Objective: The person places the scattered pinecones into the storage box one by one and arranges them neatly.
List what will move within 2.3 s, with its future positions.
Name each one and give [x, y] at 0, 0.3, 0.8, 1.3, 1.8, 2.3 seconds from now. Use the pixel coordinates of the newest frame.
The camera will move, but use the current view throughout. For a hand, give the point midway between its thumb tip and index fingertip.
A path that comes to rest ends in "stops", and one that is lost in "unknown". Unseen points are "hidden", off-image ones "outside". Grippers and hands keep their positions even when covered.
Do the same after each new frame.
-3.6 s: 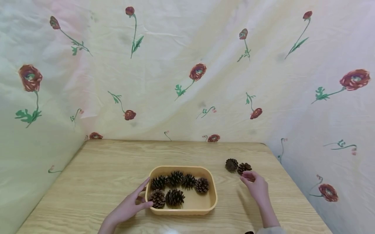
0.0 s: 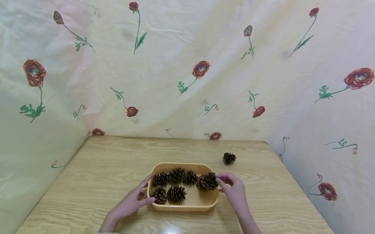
brown pinecone: [212, 179] [204, 183] [198, 190] [197, 194] [195, 198] [195, 198]

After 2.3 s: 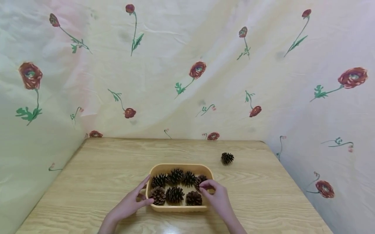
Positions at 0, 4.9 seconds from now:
right hand: [208, 188] [234, 160]

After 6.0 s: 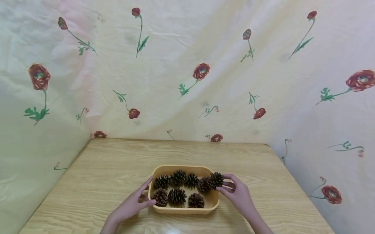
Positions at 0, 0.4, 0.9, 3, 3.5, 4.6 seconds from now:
brown pinecone: [216, 180] [211, 187] [210, 191] [208, 195] stops
right hand: [228, 182] [223, 189] [222, 192] [220, 194] [220, 196] [223, 185]

